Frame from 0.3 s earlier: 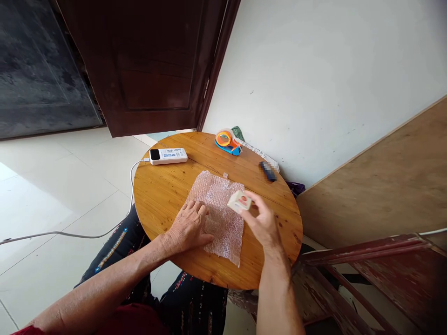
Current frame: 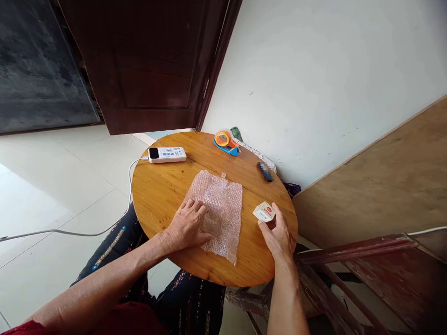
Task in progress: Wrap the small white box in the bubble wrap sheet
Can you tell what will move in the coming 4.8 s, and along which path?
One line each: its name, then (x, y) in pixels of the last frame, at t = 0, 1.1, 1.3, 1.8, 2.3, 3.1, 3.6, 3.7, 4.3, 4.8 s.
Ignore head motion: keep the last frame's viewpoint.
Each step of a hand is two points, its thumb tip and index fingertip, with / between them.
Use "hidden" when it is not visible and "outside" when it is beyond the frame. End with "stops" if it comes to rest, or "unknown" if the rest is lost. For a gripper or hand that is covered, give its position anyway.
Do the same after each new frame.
small white box with red logo: (264, 212) (267, 212) (267, 212) (259, 206) (215, 202) stops
pinkish bubble wrap sheet: (215, 214) (215, 214) (215, 214) (215, 214) (215, 214) (209, 204) (217, 197) (218, 197) (220, 190) (215, 196)
left hand: (208, 237)/(206, 215) (218, 245)/(218, 232) (217, 246)/(218, 232) (224, 251)/(218, 233) (215, 236)/(212, 233) (213, 226)/(210, 231) (204, 214)/(206, 212) (205, 212)/(206, 213) (211, 203)/(212, 202) (204, 206)/(208, 208)
right hand: (264, 219)/(272, 204) (245, 215)/(242, 209) (263, 216)/(273, 205) (256, 211)/(268, 201) (220, 212)/(226, 194) (218, 237)/(218, 215) (224, 223)/(220, 223) (224, 222)/(219, 222) (223, 208)/(218, 209) (224, 211)/(220, 212)

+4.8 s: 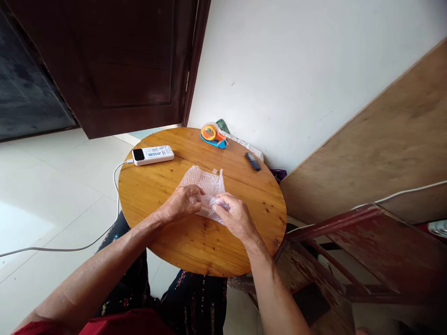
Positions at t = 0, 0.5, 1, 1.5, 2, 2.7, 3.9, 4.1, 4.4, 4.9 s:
pinkish bubble wrap sheet: (205, 192) (206, 194) (209, 202) (210, 202) (211, 197) (207, 193) (210, 194) (215, 198) (218, 204) (216, 203)
left hand: (196, 203)/(201, 203) (200, 202)/(200, 204) (202, 204)/(202, 204) (200, 202)/(201, 205) (199, 202)/(201, 203) (181, 196)/(180, 189) (200, 209)/(208, 211) (202, 208)/(207, 211) (203, 211)/(208, 210) (204, 213)/(208, 213)
right hand: (216, 204)/(212, 206) (215, 204)/(214, 207) (213, 208)/(214, 213) (213, 206)/(216, 213) (215, 210)/(211, 210) (199, 215)/(197, 208) (210, 211)/(207, 212) (220, 208)/(216, 208) (226, 211)/(231, 203) (223, 211)/(232, 197)

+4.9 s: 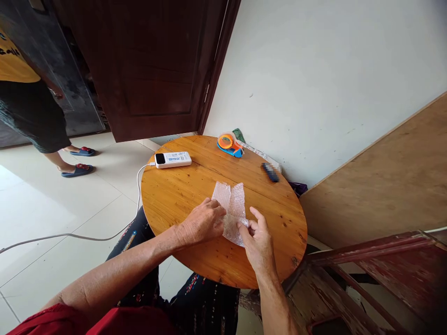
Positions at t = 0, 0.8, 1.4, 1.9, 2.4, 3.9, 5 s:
small white box with red logo: hidden hidden hidden hidden hidden (220, 224) (222, 214)
pinkish bubble wrap sheet: (230, 211) (222, 203) (221, 202) (221, 204) (222, 203) (220, 224) (222, 212)
left hand: (219, 220)/(222, 220) (220, 224)/(225, 208) (220, 223)/(224, 207) (219, 223)/(231, 213) (219, 223)/(229, 216) (213, 226)/(225, 213) (222, 209)/(221, 190)
right hand: (239, 220)/(247, 207) (229, 220)/(224, 206) (233, 216)/(226, 199) (234, 210)/(227, 198) (225, 196)/(226, 197) (224, 228)/(221, 218) (228, 201)/(222, 204)

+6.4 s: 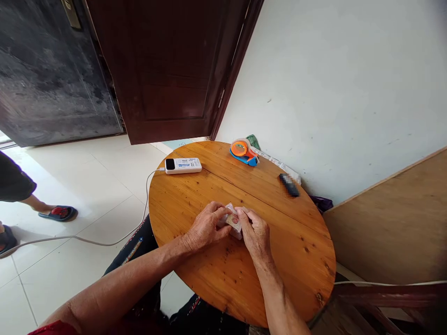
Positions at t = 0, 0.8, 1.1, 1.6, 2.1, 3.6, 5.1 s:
right hand: (240, 209)/(233, 212) (237, 215)/(233, 215) (237, 221)/(231, 220) (237, 225)/(232, 222) (245, 224)/(238, 216) (252, 223)/(247, 220) (241, 224)/(237, 219)

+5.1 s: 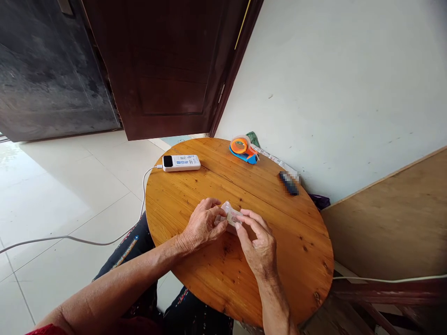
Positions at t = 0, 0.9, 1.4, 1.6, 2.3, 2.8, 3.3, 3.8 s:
pinkish bubble wrap sheet: (230, 216) (233, 218) (232, 218) (234, 218) (239, 224) (235, 229) (233, 226) (237, 225)
left hand: (223, 222)/(226, 216) (228, 225)/(228, 219) (228, 223)/(226, 219) (228, 226)/(227, 221) (231, 230)/(224, 233) (223, 219)/(224, 212) (240, 199)/(234, 201) (247, 193)/(237, 200)
right hand: (240, 223)/(237, 217) (246, 222)/(240, 220) (244, 215)/(238, 217) (253, 207)/(248, 211) (264, 190)/(259, 190) (254, 197)/(254, 193) (264, 192)/(267, 187) (251, 193)/(248, 199)

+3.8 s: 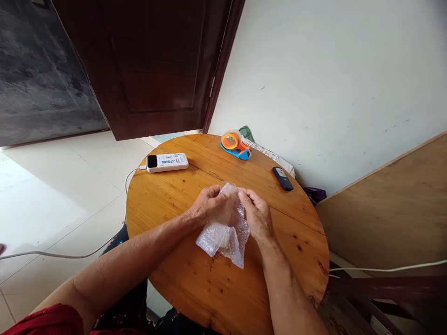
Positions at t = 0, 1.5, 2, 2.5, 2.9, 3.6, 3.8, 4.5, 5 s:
small white box with red logo: (220, 236) (220, 236) (220, 236) (220, 236) (220, 236) (218, 221) (267, 211) (283, 230) (283, 230)
pinkish bubble wrap sheet: (225, 226) (220, 203) (219, 210) (210, 216) (216, 225) (209, 227) (213, 228) (210, 225) (214, 226)
left hand: (234, 191)/(225, 199) (209, 178)/(204, 183) (209, 188)/(210, 184) (204, 288)/(202, 279) (206, 228)/(212, 218) (220, 260)/(215, 206) (220, 260)/(215, 207) (220, 261)/(216, 211) (222, 263)/(220, 219)
right hand: (238, 190)/(236, 197) (253, 189)/(253, 197) (247, 192)/(245, 187) (236, 201)/(230, 199) (235, 201)/(230, 199) (223, 227)/(217, 210) (261, 217)/(265, 201) (228, 208)/(223, 198) (244, 190)/(238, 188)

